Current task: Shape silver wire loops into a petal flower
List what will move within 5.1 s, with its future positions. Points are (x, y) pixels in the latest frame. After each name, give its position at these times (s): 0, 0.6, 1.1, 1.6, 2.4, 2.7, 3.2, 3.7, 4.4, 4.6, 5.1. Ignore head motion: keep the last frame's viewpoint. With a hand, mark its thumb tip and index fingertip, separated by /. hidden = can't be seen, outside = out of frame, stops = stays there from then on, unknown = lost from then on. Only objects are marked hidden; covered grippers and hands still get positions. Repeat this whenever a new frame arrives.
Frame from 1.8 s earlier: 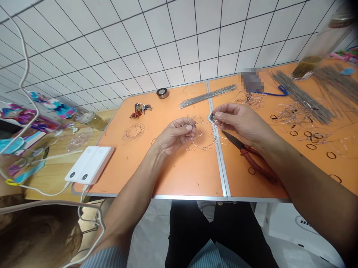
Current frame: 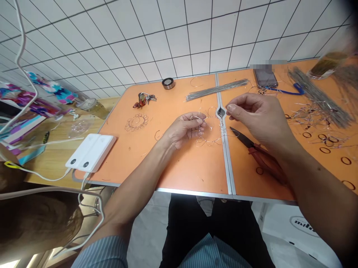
silver wire flower with large petal loops: (210, 128) (207, 126) (207, 122) (206, 123) (207, 128) (207, 131) (203, 130) (207, 129) (201, 141) stops
left hand: (206, 121)/(202, 118) (202, 121)/(202, 117) (196, 115)/(196, 111) (199, 116)/(199, 111) (201, 121)/(202, 115) (201, 125)/(202, 119) (199, 125)/(200, 117) (201, 125)/(201, 118) (187, 134)/(187, 127) (177, 142)/(182, 136) (188, 143)/(195, 140)
right hand: (222, 109)/(227, 111) (218, 117)/(217, 113) (220, 121)/(214, 118) (212, 126)/(210, 118) (223, 114)/(220, 112) (222, 112)/(222, 120) (220, 123)/(211, 118) (212, 120)/(212, 123) (214, 135)/(213, 131) (218, 131)/(214, 128) (211, 141)/(206, 141)

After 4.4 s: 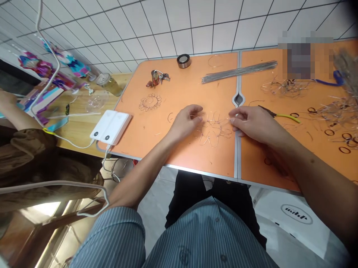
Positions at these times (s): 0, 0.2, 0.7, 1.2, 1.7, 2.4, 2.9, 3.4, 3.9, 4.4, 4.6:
left hand: (200, 119)/(202, 112) (190, 126)/(196, 121) (200, 129)/(207, 126) (204, 132)/(209, 134) (202, 129)/(206, 131) (201, 129)/(205, 131) (201, 128)/(204, 130) stops
right hand: (228, 123)/(228, 119) (233, 119)/(230, 116) (224, 129)/(218, 129) (224, 130)/(220, 135) (228, 130)/(225, 134) (224, 121)/(215, 124) (223, 125)/(218, 131) (223, 130)/(215, 134) (226, 128)/(223, 130) stops

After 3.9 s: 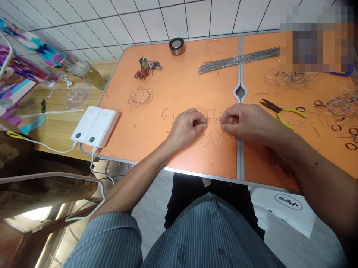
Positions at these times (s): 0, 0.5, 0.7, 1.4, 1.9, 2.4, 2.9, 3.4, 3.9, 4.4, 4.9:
left hand: (201, 125)/(201, 128) (202, 125)/(201, 128) (202, 125)/(200, 128) (202, 125)/(201, 127) (202, 124)/(202, 127) (201, 124)/(200, 127) (199, 124)/(198, 127) (199, 128)/(203, 126) (201, 115)/(206, 117) (204, 123)/(211, 124) (202, 121)/(208, 122)
right hand: (227, 125)/(224, 127) (228, 126)/(224, 127) (228, 126)/(224, 127) (227, 109)/(221, 105) (223, 113)/(214, 119) (225, 117)/(216, 121) (236, 118)/(232, 120) (234, 124)/(229, 121) (234, 121)/(229, 118) (235, 119)/(231, 117) (232, 116)/(225, 117)

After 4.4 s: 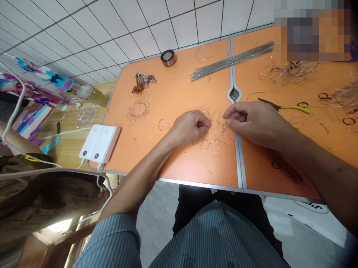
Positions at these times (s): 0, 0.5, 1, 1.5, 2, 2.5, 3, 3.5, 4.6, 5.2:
silver wire flower with large petal loops: (215, 131) (212, 131) (211, 128) (215, 124) (215, 126) (215, 125) (215, 125) (214, 126) (209, 121) (210, 123)
left hand: (201, 129)/(207, 130) (198, 128)/(204, 128) (196, 123)/(202, 125) (206, 122)/(205, 123) (204, 124)/(205, 127) (200, 124)/(205, 126) (200, 124)/(205, 126) (200, 125)/(206, 127) (196, 119)/(200, 119) (197, 121)/(202, 121)
right hand: (231, 123)/(226, 121) (226, 120)/(220, 122) (227, 115)/(221, 114) (224, 98)/(217, 108) (220, 105)/(216, 115) (220, 111)/(220, 115) (220, 110)/(218, 117) (222, 105)/(216, 115) (223, 106)/(218, 110) (218, 112)/(217, 111)

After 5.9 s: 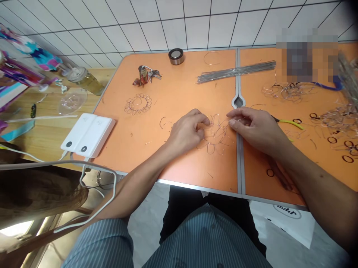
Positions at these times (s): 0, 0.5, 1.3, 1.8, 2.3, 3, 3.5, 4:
left hand: (196, 130)/(207, 127) (198, 127)/(207, 126) (201, 125)/(204, 128) (202, 130)/(205, 131) stops
right hand: (229, 123)/(226, 119) (227, 124)/(222, 124) (224, 119)/(220, 119) (224, 133)/(217, 127) (223, 134)/(219, 128) (225, 129)/(220, 127) (224, 131)/(221, 134) (225, 129)/(223, 133)

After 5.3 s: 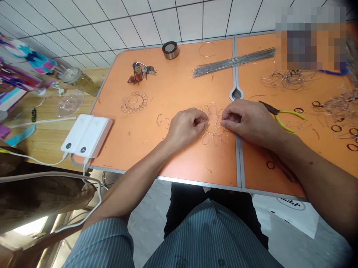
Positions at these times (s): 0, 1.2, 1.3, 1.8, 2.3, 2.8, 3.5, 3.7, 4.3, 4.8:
silver wire flower with large petal loops: (215, 125) (213, 126) (213, 127) (218, 130) (217, 131) (216, 132) stops
left hand: (203, 123)/(205, 123) (198, 122)/(203, 117) (199, 123)/(204, 119) (203, 123)/(206, 125) stops
right hand: (225, 120)/(224, 122) (225, 121)/(224, 124) (226, 122)/(224, 124) (237, 116)/(225, 117) (217, 108)/(215, 109) (219, 112)/(215, 112) (219, 113)/(205, 114) (220, 113)/(208, 116) (219, 111)/(210, 115) (219, 109)/(214, 114)

